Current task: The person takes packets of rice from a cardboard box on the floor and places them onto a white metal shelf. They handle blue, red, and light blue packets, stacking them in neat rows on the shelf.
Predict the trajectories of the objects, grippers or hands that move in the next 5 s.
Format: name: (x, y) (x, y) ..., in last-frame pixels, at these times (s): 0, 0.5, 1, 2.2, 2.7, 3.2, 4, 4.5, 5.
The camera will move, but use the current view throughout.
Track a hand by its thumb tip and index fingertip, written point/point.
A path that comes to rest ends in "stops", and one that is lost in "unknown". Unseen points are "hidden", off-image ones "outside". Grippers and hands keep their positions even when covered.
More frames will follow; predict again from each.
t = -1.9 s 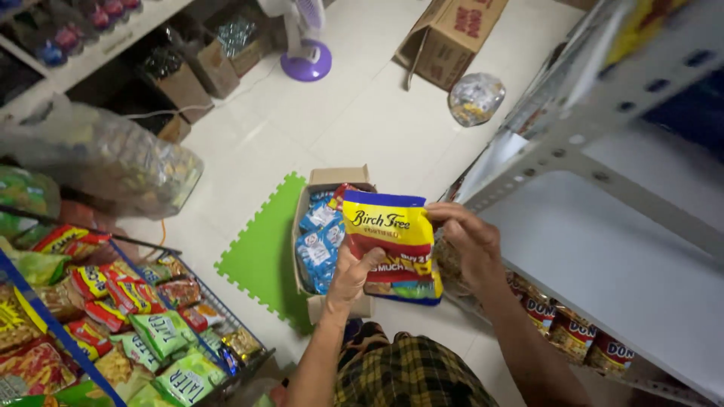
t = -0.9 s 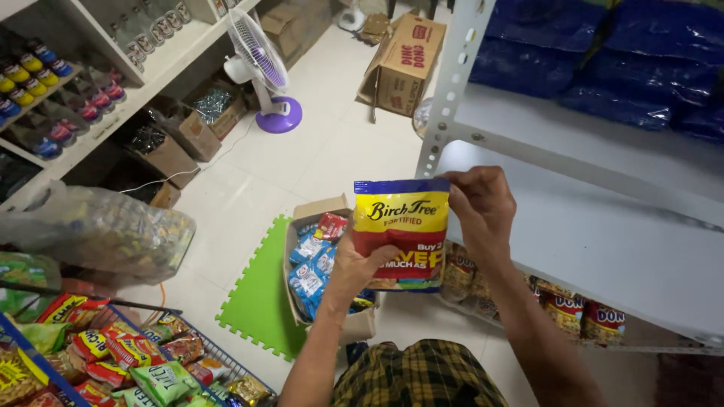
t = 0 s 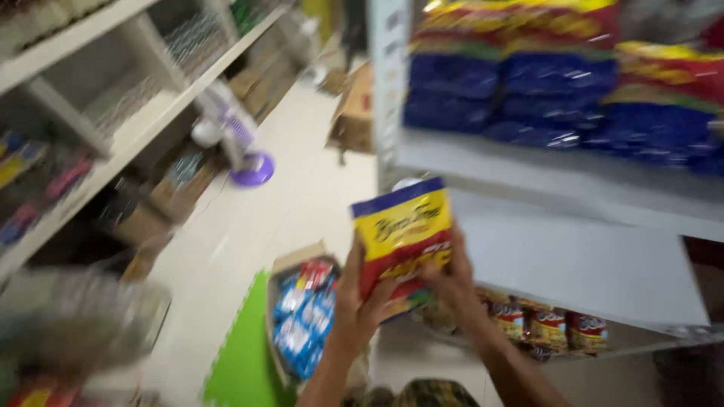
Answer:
yellow, red and blue Birch Tree packet: (405, 246) (488, 217) (603, 192) (658, 82) (669, 88) (649, 87) (653, 85) (665, 100) hidden
left hand: (392, 280)/(360, 235) (475, 270)/(425, 200) (573, 229)/(540, 165) (561, 132)/(591, 82) (615, 131)/(654, 88) (612, 132)/(639, 92) (609, 134)/(637, 84) (571, 178)/(577, 129) (467, 331)/(450, 309)
right hand: (422, 262)/(448, 220) (500, 247)/(553, 188) (602, 240)/(670, 188) (707, 71)/(710, 60) (691, 72)/(703, 63) (601, 95)/(600, 54) (683, 47)/(682, 37) outside unknown

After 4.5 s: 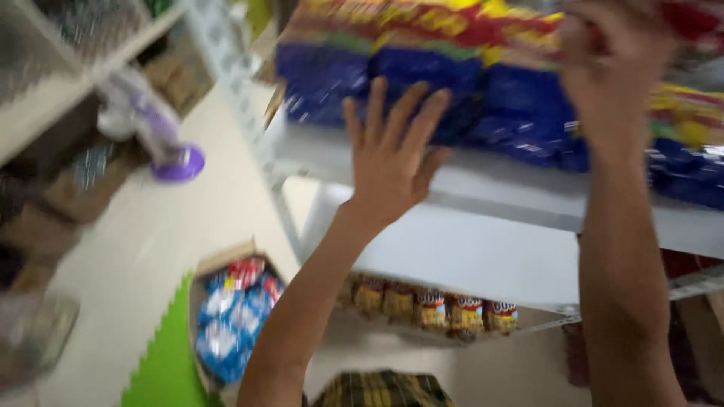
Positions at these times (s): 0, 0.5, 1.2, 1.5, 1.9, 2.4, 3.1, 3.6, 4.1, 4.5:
yellow, red and blue Birch Tree packet: hidden (282, 333) (282, 333) (282, 333) (282, 333) (281, 320) (278, 326) (241, 347) (192, 336) (180, 314)
left hand: (446, 148)/(440, 96) (361, 308)/(338, 288) outside (219, 402)/(200, 394) (251, 372)/(236, 370) (271, 363)/(256, 362) (266, 365)/(256, 365) (232, 362)/(246, 349) (189, 351)/(178, 328) (165, 327)/(164, 290)

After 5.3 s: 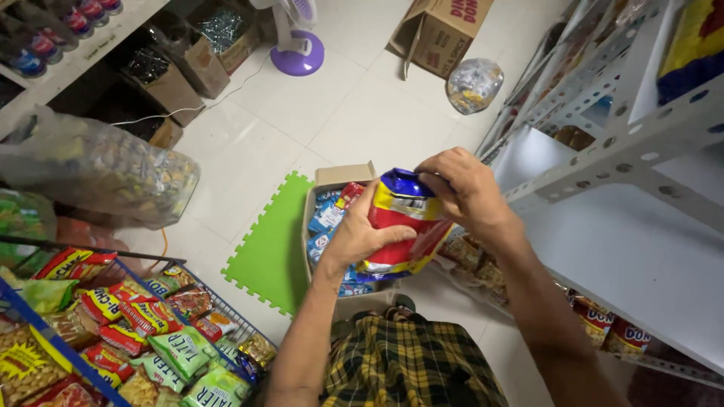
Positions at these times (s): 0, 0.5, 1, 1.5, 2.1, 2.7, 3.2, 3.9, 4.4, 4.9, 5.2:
yellow, red and blue Birch Tree packet: (404, 226) (404, 181) (411, 202) (408, 201) (414, 188) (426, 191) (438, 206) (438, 207) (450, 208) (458, 204) (467, 205)
left hand: (415, 236)/(404, 183) (331, 204)/(327, 195) (349, 178)/(361, 159) (345, 173)/(355, 150) (390, 195)/(365, 159) (410, 213)/(389, 180) (416, 227)/(414, 193) (422, 237)/(422, 200) (417, 238)/(409, 202) (411, 234)/(411, 213) (415, 234)/(407, 205)
right hand: (421, 182)/(420, 169) (450, 171)/(451, 171) (447, 244)/(450, 238) (453, 225)/(455, 176) (430, 231)/(462, 175) (442, 230)/(476, 171) (456, 162)/(441, 138) (456, 160)/(457, 160) (475, 148)/(476, 147) (488, 146)/(488, 148) (497, 145)/(496, 146)

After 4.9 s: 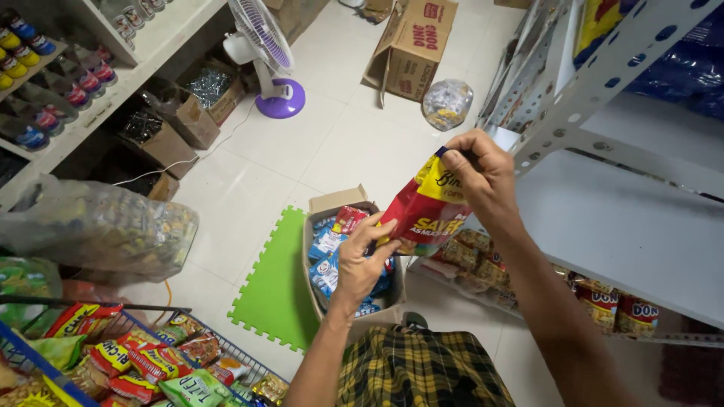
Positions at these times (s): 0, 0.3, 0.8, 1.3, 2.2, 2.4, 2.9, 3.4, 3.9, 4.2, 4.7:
yellow, red and blue Birch Tree packet: (428, 207) (433, 207) (489, 218) (626, 222) outside outside outside outside outside outside outside
left hand: (397, 245)/(393, 225) (399, 244)/(388, 218) (462, 240)/(451, 206) (565, 233)/(562, 209) outside outside outside outside outside outside outside
right hand: (448, 152)/(449, 154) (455, 150)/(455, 151) (553, 184)/(584, 159) outside outside outside outside outside outside outside outside

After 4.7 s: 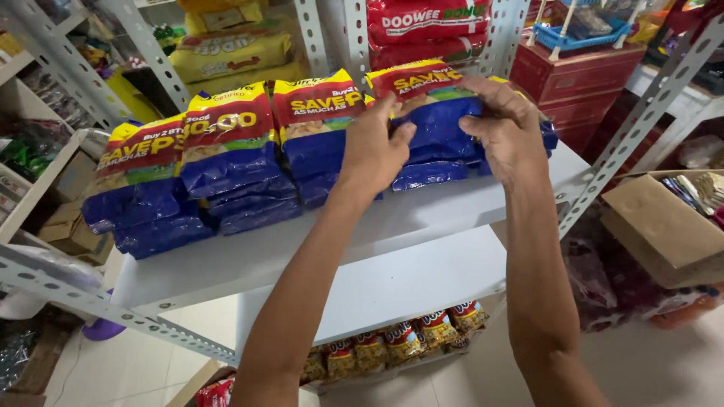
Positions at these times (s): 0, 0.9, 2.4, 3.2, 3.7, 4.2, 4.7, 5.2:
left hand: (411, 129)/(395, 99) (416, 155)/(385, 106) (417, 157)/(394, 112) (398, 219)/(407, 184) (372, 336)/(366, 316) outside outside outside
right hand: (464, 126)/(463, 85) (412, 74)/(411, 65) (427, 57)/(422, 56) (430, 63)/(427, 48) unknown

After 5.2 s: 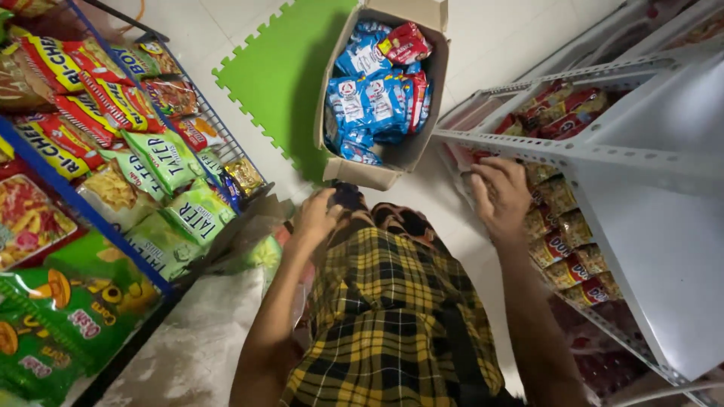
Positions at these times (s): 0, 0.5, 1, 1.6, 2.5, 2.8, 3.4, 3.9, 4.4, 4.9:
red Alaska packet: (404, 44) (404, 44) (404, 44) (404, 44) (412, 33) (406, 51) (406, 82) (426, 140) (451, 172) (479, 226)
left hand: (340, 207)/(333, 188) (343, 196)/(340, 187) (360, 186)/(353, 180) (360, 164)/(355, 162) (357, 173)/(353, 168) (364, 167)/(360, 164) (369, 166)/(361, 159) (434, 141)/(424, 96) (463, 180)/(462, 170) (519, 240)/(519, 228)
right hand: (476, 176)/(478, 167) (440, 171)/(445, 173) (423, 141)/(420, 129) (397, 97)/(394, 89) (411, 47)/(402, 19) (409, 48)/(407, 35) (416, 82)/(413, 70) (453, 110)/(457, 109) (493, 191)/(512, 157) (530, 252)/(541, 222)

